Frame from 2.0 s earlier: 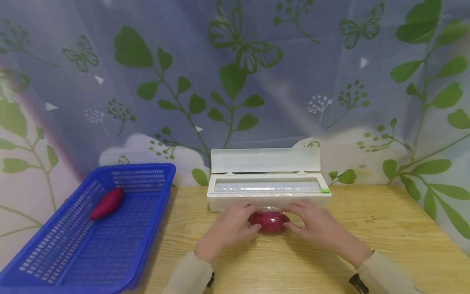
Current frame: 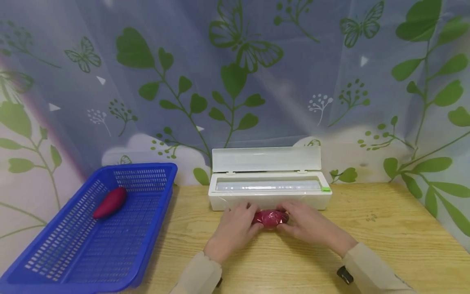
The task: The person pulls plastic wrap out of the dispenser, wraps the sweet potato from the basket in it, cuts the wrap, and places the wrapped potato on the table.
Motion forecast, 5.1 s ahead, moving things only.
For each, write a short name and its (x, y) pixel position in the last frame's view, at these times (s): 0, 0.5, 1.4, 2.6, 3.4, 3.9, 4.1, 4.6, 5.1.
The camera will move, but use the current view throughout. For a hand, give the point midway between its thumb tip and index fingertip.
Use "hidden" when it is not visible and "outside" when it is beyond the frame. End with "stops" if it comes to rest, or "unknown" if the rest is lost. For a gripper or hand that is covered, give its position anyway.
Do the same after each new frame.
purple sweet potato in plastic wrap: (269, 218) (271, 222) (280, 220) stops
green slide cutter: (326, 189) (326, 189) (326, 189) (325, 189) (322, 189) (312, 189) (304, 189) (284, 189) (264, 189)
left hand: (259, 215) (259, 215) (299, 187) (320, 186) (316, 185) (307, 186) (302, 187) (278, 188) (262, 189)
right hand: (275, 216) (281, 209) (314, 185) stops

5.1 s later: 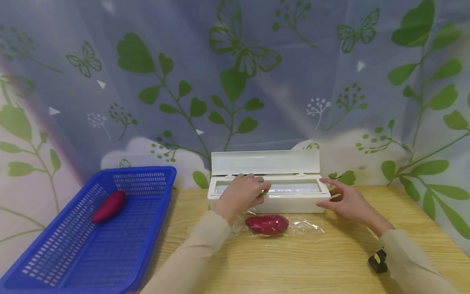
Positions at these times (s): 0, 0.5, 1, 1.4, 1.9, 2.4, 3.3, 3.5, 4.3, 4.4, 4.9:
purple sweet potato in plastic wrap: (267, 224) (267, 224) (267, 224) (267, 224) (267, 224) (267, 224) (278, 222) (277, 219) (279, 234) (279, 232) (277, 226)
green slide cutter: (263, 192) hidden hidden hidden hidden hidden (213, 194) stops
left hand: (262, 192) (241, 192) (232, 193) (224, 193) (218, 193) (214, 192) (272, 220) (271, 215) (273, 229) (274, 228) (272, 223)
right hand: (315, 188) (314, 188) (314, 188) (314, 188) (315, 188) (315, 188) (315, 191) (313, 195) (321, 214) (323, 218) (295, 220)

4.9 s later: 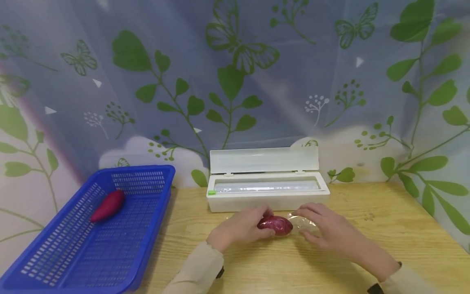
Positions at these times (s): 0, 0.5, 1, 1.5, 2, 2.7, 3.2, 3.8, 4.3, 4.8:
purple sweet potato in plastic wrap: (274, 225) (273, 233) (270, 235) (270, 230) (271, 236) (273, 231) (279, 229) (279, 220) (279, 224) (283, 225)
left hand: (271, 221) (270, 228) (245, 220) (253, 229) (258, 235) (267, 226) (269, 221) stops
right hand: (294, 218) (279, 231) (285, 233) (282, 229) (273, 232) (281, 228) (281, 220) (285, 211) (281, 216) (282, 217)

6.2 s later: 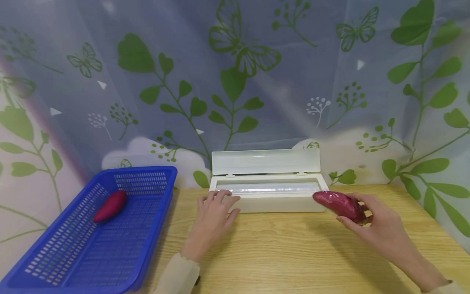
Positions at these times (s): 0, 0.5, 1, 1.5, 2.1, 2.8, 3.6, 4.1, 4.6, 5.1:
purple sweet potato in plastic wrap: (339, 205) (373, 200) (380, 202) (384, 210) (383, 207) (388, 210) stops
clear plastic wrap sheet: hidden hidden hidden hidden hidden (272, 186) (271, 183) (269, 182) (270, 179) (270, 176)
left hand: (239, 202) (238, 201) (237, 201) (237, 201) (236, 196) (235, 184) (230, 184) (226, 179) (223, 171) (222, 166)
right hand: (338, 207) (367, 202) (377, 203) (383, 209) (367, 197) (309, 180) (311, 173) (311, 173) (314, 168) (317, 164)

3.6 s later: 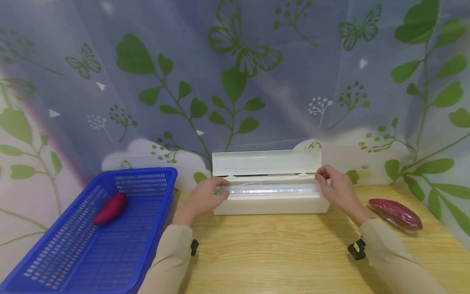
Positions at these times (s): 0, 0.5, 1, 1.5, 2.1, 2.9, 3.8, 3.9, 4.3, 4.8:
clear plastic wrap sheet: (272, 184) (271, 183) (271, 180) (271, 177) (271, 174) (270, 170) (270, 165) (270, 165) (270, 163) (271, 160)
left hand: (231, 186) (226, 180) (224, 172) (222, 167) (221, 161) (219, 155) (215, 145) (215, 145) (214, 141) (212, 137)
right hand: (312, 174) (313, 174) (316, 169) (319, 164) (322, 159) (325, 151) (328, 141) (329, 140) (332, 135) (334, 130)

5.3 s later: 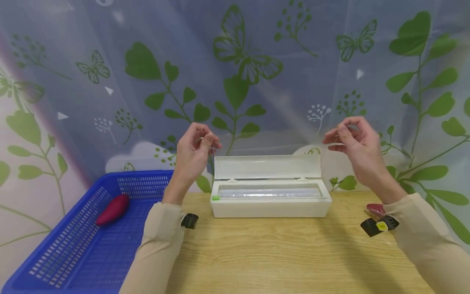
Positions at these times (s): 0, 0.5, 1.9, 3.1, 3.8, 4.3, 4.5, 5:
clear plastic wrap sheet: (271, 160) (270, 156) (270, 150) (279, 177) (279, 198) (277, 216) (277, 214) (277, 227)
left hand: (214, 135) (213, 128) (207, 119) (210, 162) (220, 184) (223, 200) (223, 195) (229, 222)
right hand: (334, 129) (336, 123) (341, 111) (356, 159) (346, 178) (335, 199) (334, 196) (338, 225)

